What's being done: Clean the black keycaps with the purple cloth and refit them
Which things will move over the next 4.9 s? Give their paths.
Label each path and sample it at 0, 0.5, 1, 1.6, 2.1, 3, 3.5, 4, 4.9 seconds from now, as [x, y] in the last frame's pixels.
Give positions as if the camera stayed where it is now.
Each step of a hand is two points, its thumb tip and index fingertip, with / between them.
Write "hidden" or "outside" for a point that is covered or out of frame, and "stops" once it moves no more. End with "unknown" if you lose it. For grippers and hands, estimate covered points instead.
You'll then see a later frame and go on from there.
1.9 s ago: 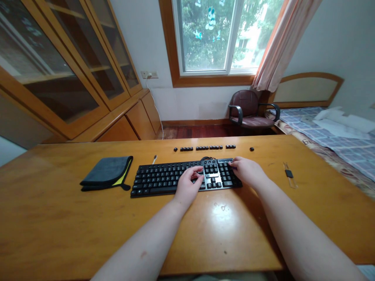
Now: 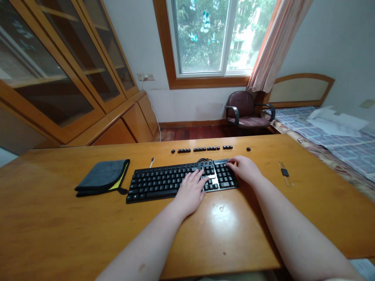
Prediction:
wire keycap puller: [285, 173] [284, 169] [282, 167] [233, 160] [232, 161] [230, 163] [228, 161] [226, 166] [235, 158]
left hand: [204, 191]/[209, 178] [202, 201]/[206, 183] [231, 196]/[227, 174] [230, 198]/[227, 175] [224, 180]/[222, 171] [233, 196]/[228, 174] stops
right hand: [228, 163]/[229, 164] [268, 161]/[279, 166] [277, 171]/[280, 174] [234, 160]/[230, 153] unknown

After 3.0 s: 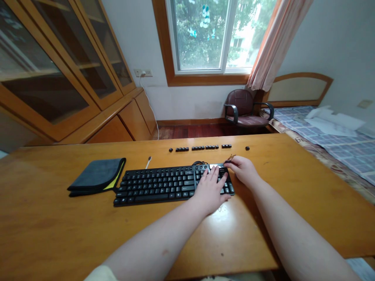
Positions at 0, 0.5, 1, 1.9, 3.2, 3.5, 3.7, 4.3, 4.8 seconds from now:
wire keycap puller: [229, 162] [227, 161] [225, 166] [234, 158] [227, 168] [227, 174] [236, 160] [261, 169] [263, 172]
black keycap: hidden hidden hidden [225, 166] [215, 168] [214, 170] [210, 166] [208, 167] [214, 172]
left hand: [232, 196]/[227, 174] [232, 195]/[227, 174] [232, 196]/[228, 173] [232, 196]/[227, 174] [216, 170]/[216, 167] [214, 169]/[213, 167] [209, 163]/[208, 164] [205, 162]/[208, 163] [211, 167]/[212, 168]
right hand: [226, 164]/[224, 166] [224, 163]/[224, 166] [221, 169]/[219, 169] [226, 162]/[224, 163] [219, 170]/[218, 169] [218, 176]/[215, 174] [229, 163]/[226, 164] [263, 174]/[268, 175] [222, 174]/[217, 169]

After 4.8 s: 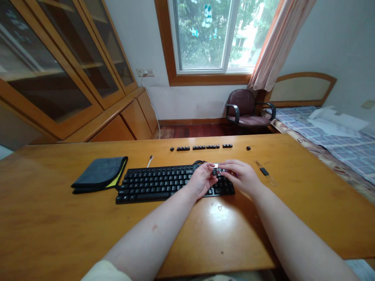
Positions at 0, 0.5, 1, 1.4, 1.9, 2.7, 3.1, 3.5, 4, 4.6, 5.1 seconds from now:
purple cloth: [249, 176] [249, 176] [249, 176] [249, 176] [249, 176] [249, 176] [249, 176] [249, 176] [239, 166] [225, 174] [213, 182]
black keycap: [215, 172] [225, 164] [223, 168] hidden hidden hidden hidden hidden hidden hidden hidden
black keycap: [248, 148] [248, 148] [248, 148] [248, 148] [248, 148] hidden hidden [220, 175] [209, 180] stops
left hand: [212, 166]/[212, 167] [224, 181]/[224, 174] [229, 193]/[227, 175] [229, 193]/[226, 175] [229, 193]/[226, 176] [228, 192]/[227, 175] [227, 190]/[227, 174] [214, 186]/[215, 170] [210, 184]/[211, 176] [211, 185]/[209, 177] [211, 186]/[208, 180]
right hand: [223, 173]/[218, 169] [228, 164]/[225, 163] [225, 168]/[223, 167] [224, 171]/[221, 170] [224, 171]/[225, 176] [239, 151]/[248, 145] [242, 151]/[239, 149] [223, 178]/[226, 165] [239, 166]/[238, 163] [226, 173]/[227, 175] [217, 188]/[213, 171]

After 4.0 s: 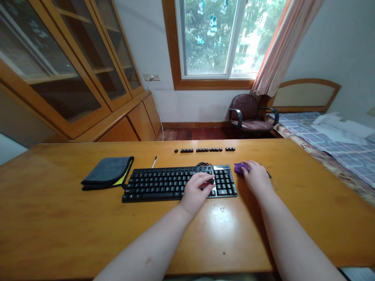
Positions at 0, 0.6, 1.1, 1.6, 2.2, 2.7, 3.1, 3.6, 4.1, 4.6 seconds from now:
purple cloth: [241, 169] [228, 175] [216, 182] [219, 188] [220, 185] [221, 177] [218, 184] [218, 186] stops
right hand: [242, 169]/[240, 166] [229, 175]/[230, 177] [220, 189]/[216, 173] [219, 187]/[218, 186] [219, 184]/[218, 184] [224, 180]/[221, 173] [219, 186]/[216, 178] [218, 187]/[215, 181] [219, 185]/[216, 180] [220, 187]/[218, 185]

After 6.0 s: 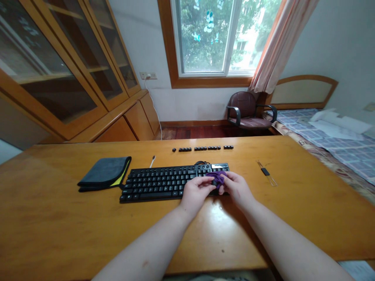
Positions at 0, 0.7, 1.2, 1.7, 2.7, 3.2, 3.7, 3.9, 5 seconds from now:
purple cloth: [218, 180] [222, 177] [232, 181] [227, 184] [240, 170] [240, 169] hidden hidden hidden
black keycap: [214, 183] [214, 183] [212, 179] [214, 181] [228, 166] [227, 168] stops
left hand: [215, 186]/[213, 179] [214, 187]/[213, 179] [212, 183]/[212, 176] [212, 182]/[213, 177] [209, 181]/[211, 173] [213, 190]/[205, 170] unknown
right hand: [220, 176]/[216, 177] [224, 173]/[222, 173] [224, 180]/[220, 176] [218, 184]/[216, 180] [230, 169]/[229, 165] [230, 169]/[228, 166] [230, 170]/[227, 168] [232, 169]/[228, 169] [230, 172]/[227, 173]

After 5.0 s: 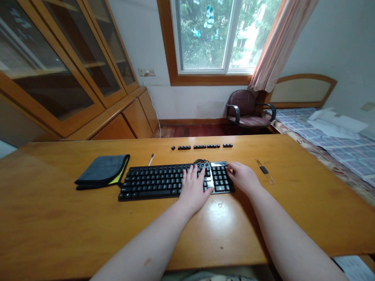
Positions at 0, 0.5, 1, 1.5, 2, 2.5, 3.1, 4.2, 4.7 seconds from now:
black keyboard: [176, 181] [176, 181] [176, 181] [176, 181] [176, 181] [195, 177] [196, 183] stops
purple cloth: hidden hidden hidden hidden [237, 176] hidden hidden [229, 165] [222, 176]
black keycap: [231, 145] [231, 145] [231, 145] [231, 145] [231, 145] [231, 145] [231, 145] [219, 162] [211, 171]
right hand: [229, 170]/[226, 171] [229, 168]/[227, 166] [228, 167]/[227, 168] [226, 168]/[225, 167] [229, 163]/[227, 169] [236, 165]/[236, 164] [240, 148]/[242, 144] [221, 163]/[220, 159] [221, 180]/[216, 172]

